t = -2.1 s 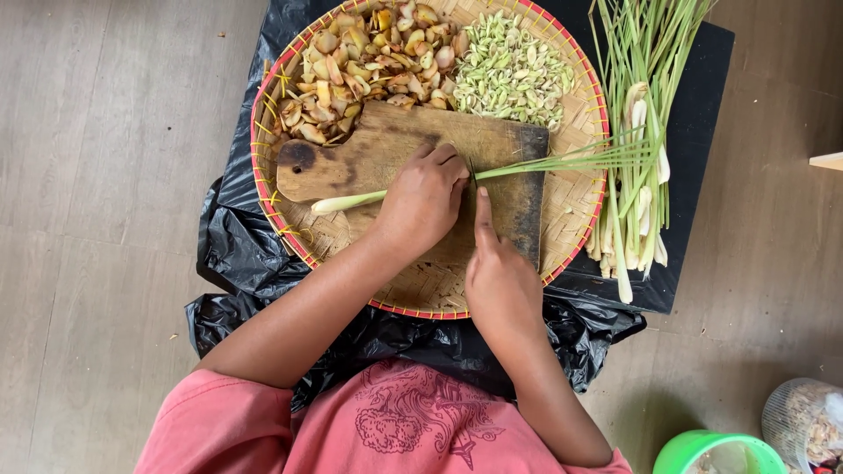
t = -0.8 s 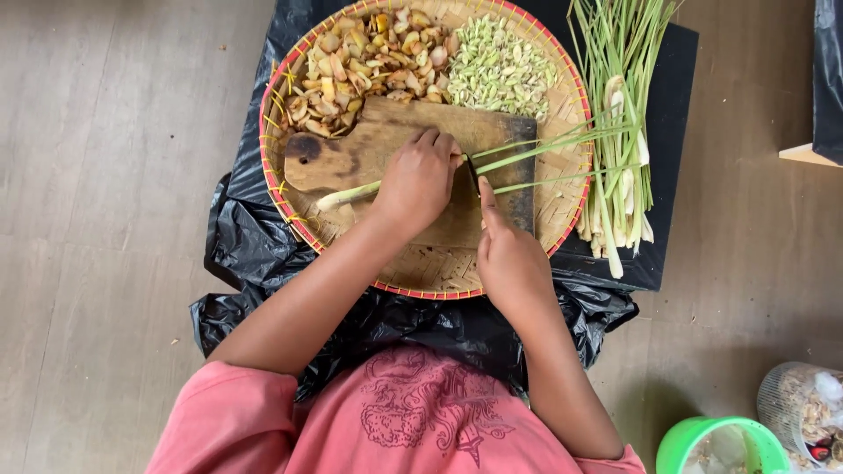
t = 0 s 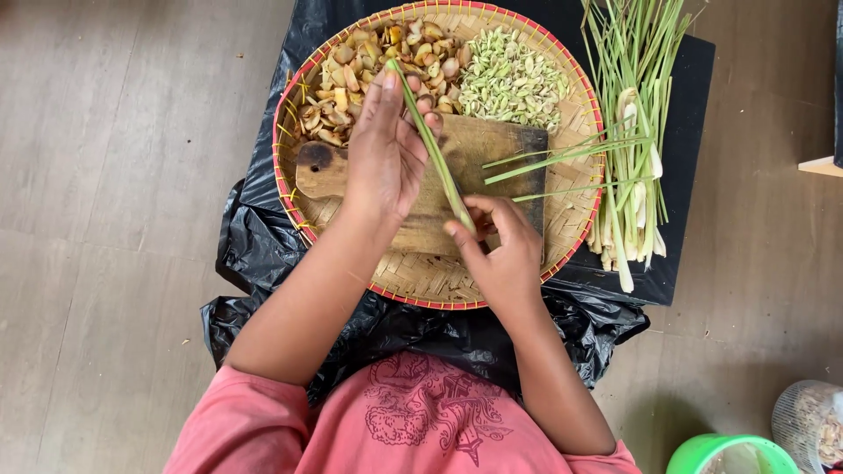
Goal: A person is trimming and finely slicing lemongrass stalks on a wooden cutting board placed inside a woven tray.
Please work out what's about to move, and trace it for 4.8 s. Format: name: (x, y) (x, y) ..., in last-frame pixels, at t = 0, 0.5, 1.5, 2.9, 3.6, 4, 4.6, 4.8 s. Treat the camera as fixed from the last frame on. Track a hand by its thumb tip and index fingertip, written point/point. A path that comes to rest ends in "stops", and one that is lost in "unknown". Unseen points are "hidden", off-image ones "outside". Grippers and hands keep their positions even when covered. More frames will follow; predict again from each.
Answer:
pale green lemongrass stalk: (432, 146) (432, 149) (414, 153) (421, 156) (404, 155) (419, 168) (448, 164) (453, 171)
small knife with dark wooden handle: (479, 237) (478, 218) (478, 218) (478, 218) (482, 211) (529, 200) (554, 200) (553, 199)
left hand: (392, 83)/(399, 68) (470, 178)/(475, 160) (432, 166)/(433, 138) (439, 170)/(439, 143) (423, 165)/(421, 149) (441, 170)/(436, 166) (501, 220)/(506, 184) (498, 217)/(510, 191)
right hand: (449, 224)/(465, 204) (493, 193)/(489, 194) (602, 180)/(589, 171) (659, 195)/(620, 168) (489, 237)/(486, 200) (497, 208)/(509, 186) (522, 199)/(523, 188) (522, 200)/(524, 186)

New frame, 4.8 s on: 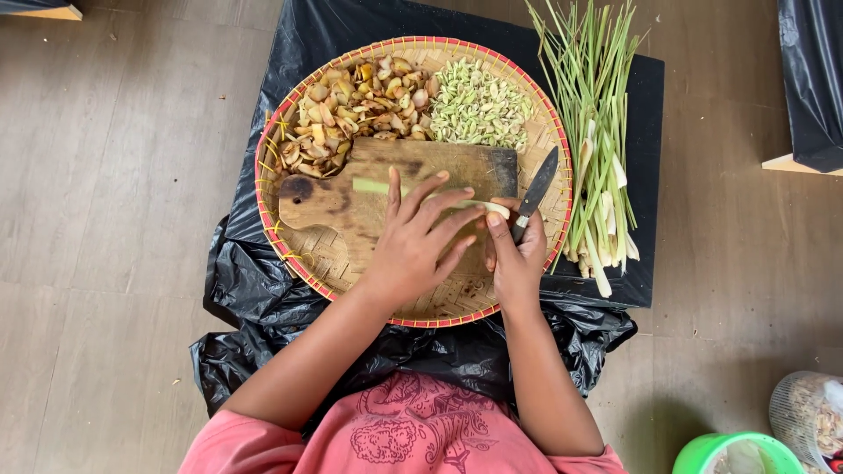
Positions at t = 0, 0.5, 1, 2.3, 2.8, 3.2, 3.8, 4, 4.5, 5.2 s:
pale green lemongrass stalk: (428, 195) (426, 216) (415, 219) (401, 230) (397, 242) (402, 209) (398, 217) (401, 219) stops
small knife with dark wooden handle: (526, 215) (517, 213) (503, 218) (472, 239) (467, 246) (481, 230) (472, 229) stops
left hand: (473, 236)/(482, 210) (470, 226)/(477, 202) (467, 213)/(467, 194) (459, 227)/(456, 213) (453, 235)/(450, 219) (470, 212)/(465, 197) (462, 221)/(459, 209) (466, 221)/(461, 208) (457, 218)/(448, 212) (466, 223)/(455, 215)
right hand: (496, 217)/(498, 204) (489, 216)/(490, 201) (504, 232)/(478, 248) (479, 248)/(471, 204) (475, 250)/(460, 209) (490, 238)/(482, 190) (482, 235)/(470, 202) (484, 234)/(474, 204) (481, 239)/(472, 200) (480, 230)/(471, 208)

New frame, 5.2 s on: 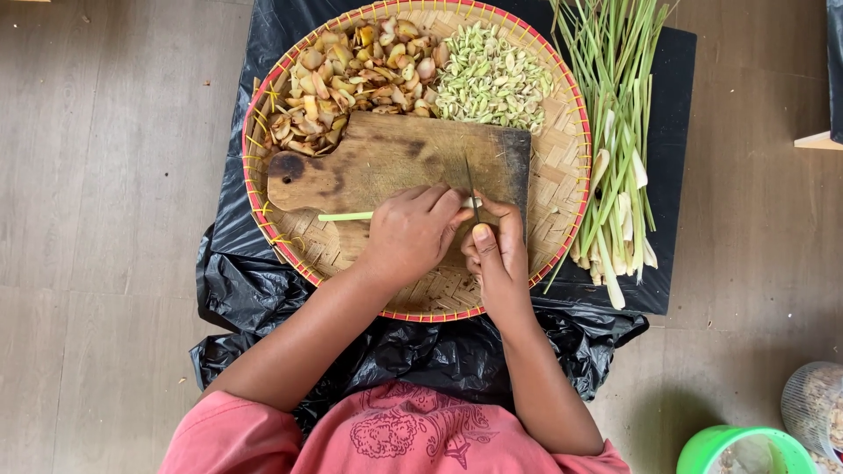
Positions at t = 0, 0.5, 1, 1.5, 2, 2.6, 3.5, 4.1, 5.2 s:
pale green lemongrass stalk: (399, 211) (401, 212) (398, 212) (401, 216) (410, 205) (509, 213) (515, 191) (527, 168) (455, 185)
small knife with dark wooden handle: (476, 215) (476, 215) (475, 220) (487, 203) (604, 197) (614, 206) (540, 204) (539, 208) (556, 205)
small lemongrass root end: hidden hidden hidden (487, 210) (612, 203) hidden hidden hidden hidden
left hand: (468, 216)/(456, 205) (468, 217)/(459, 203) (467, 217)/(460, 203) (476, 223)/(466, 208) (484, 271)/(481, 245) (508, 283)/(509, 280) (486, 255)/(513, 260) (487, 237)/(481, 229) (403, 186)/(415, 166)
right hand: (483, 225)/(475, 199) (484, 221)/(476, 195) (482, 228)/(475, 206) (495, 213)/(484, 205) (611, 213)/(612, 198) (619, 217)/(627, 194) (513, 201)/(504, 199) (494, 210)/(504, 196) (531, 199)/(529, 189)

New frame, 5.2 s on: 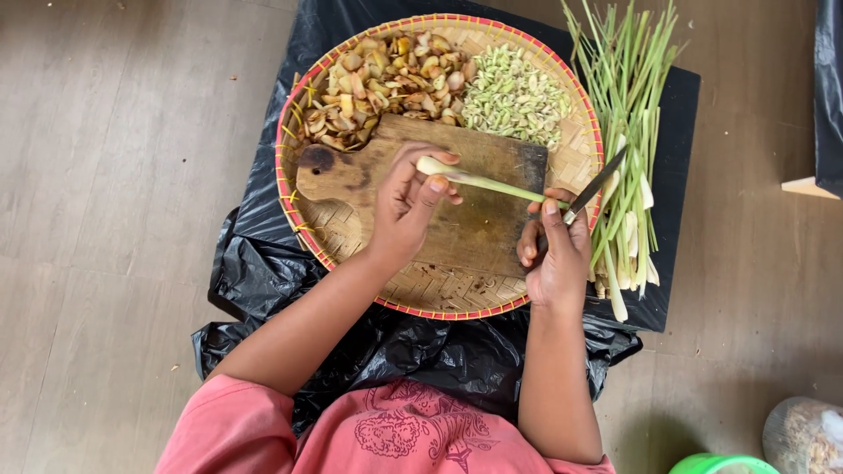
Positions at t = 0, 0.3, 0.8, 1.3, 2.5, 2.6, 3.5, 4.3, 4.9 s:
pale green lemongrass stalk: (485, 183) (482, 191) (486, 193) (478, 213) (472, 194) (467, 179) (426, 182) (484, 235) (474, 239)
small knife with dark wooden handle: (574, 211) (557, 206) (552, 205) (555, 207) (525, 231) (530, 232) (531, 284) (526, 235) (514, 230)
left hand: (442, 176)/(453, 160) (454, 192)/(466, 171) (457, 196)/(437, 174) (447, 214)/(454, 205) (450, 153)/(466, 129) (430, 147)/(443, 121) (395, 176)/(395, 160) (458, 278)/(475, 274) (479, 259)/(504, 256)
right hand: (552, 203)/(550, 195) (534, 206)/(533, 197) (531, 206)/(528, 195) (537, 207)/(533, 197) (513, 258)/(534, 201) (522, 256)/(534, 205) (542, 295)/(517, 269) (531, 248)/(523, 213) (521, 244)/(514, 207)

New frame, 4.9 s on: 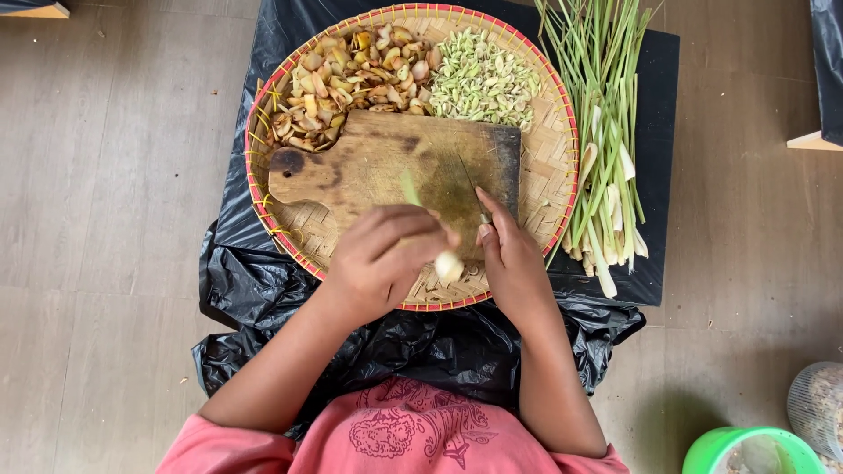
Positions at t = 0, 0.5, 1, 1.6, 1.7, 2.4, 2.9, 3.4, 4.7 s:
pale green lemongrass stalk: (427, 226) (403, 197) (451, 191) (445, 213) (445, 214) (440, 226) stops
small knife with dark wooden handle: (482, 215) (488, 214) (488, 213) (484, 213) (482, 212) (466, 187) (477, 198) (465, 182) (468, 200)
left hand: (434, 246)/(458, 240) (437, 198)/(461, 166) (442, 199)/(457, 176) (454, 197)/(458, 157) (454, 194)/(458, 159) (437, 205)/(458, 170) (435, 197)/(459, 165) (436, 201)/(456, 176) (432, 207)/(459, 173)
right hand: (489, 228)/(481, 192) (493, 221)/(488, 187) (488, 224)/(487, 185) (485, 228)/(483, 189) (484, 228)/(482, 189) (471, 220)/(469, 162) (484, 231)/(480, 177) (469, 213)/(465, 156) (475, 236)/(472, 179)

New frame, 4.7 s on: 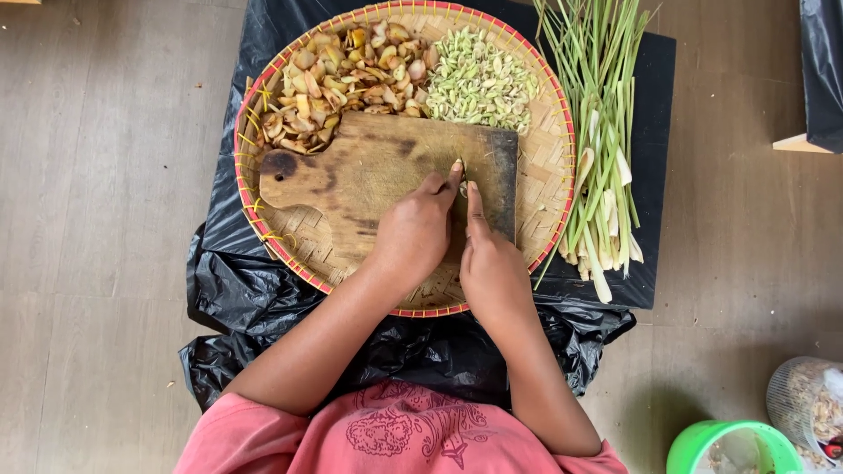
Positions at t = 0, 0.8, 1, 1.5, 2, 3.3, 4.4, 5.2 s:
pale green lemongrass stalk: (436, 236) (431, 245) (426, 253) (425, 254) (423, 255) (424, 251) (425, 244) (414, 219)
small knife with dark wooden handle: (468, 208) (466, 220) (461, 230) (463, 236) (464, 233) (464, 235) (458, 226) (455, 241)
left hand: (430, 213)/(457, 178) (438, 219)/(454, 184) (438, 231)/(450, 193) (440, 227)/(448, 192) (438, 233)/(451, 197) (441, 227)/(453, 190) (435, 223)/(446, 183) (414, 225)/(417, 179)
right hand: (474, 245)/(472, 187) (474, 260)/(467, 204) (471, 269)/(463, 212) (473, 271)/(465, 218) (473, 272)/(466, 211) (472, 268)/(464, 216) (466, 265)/(461, 210) (465, 268)/(452, 210)

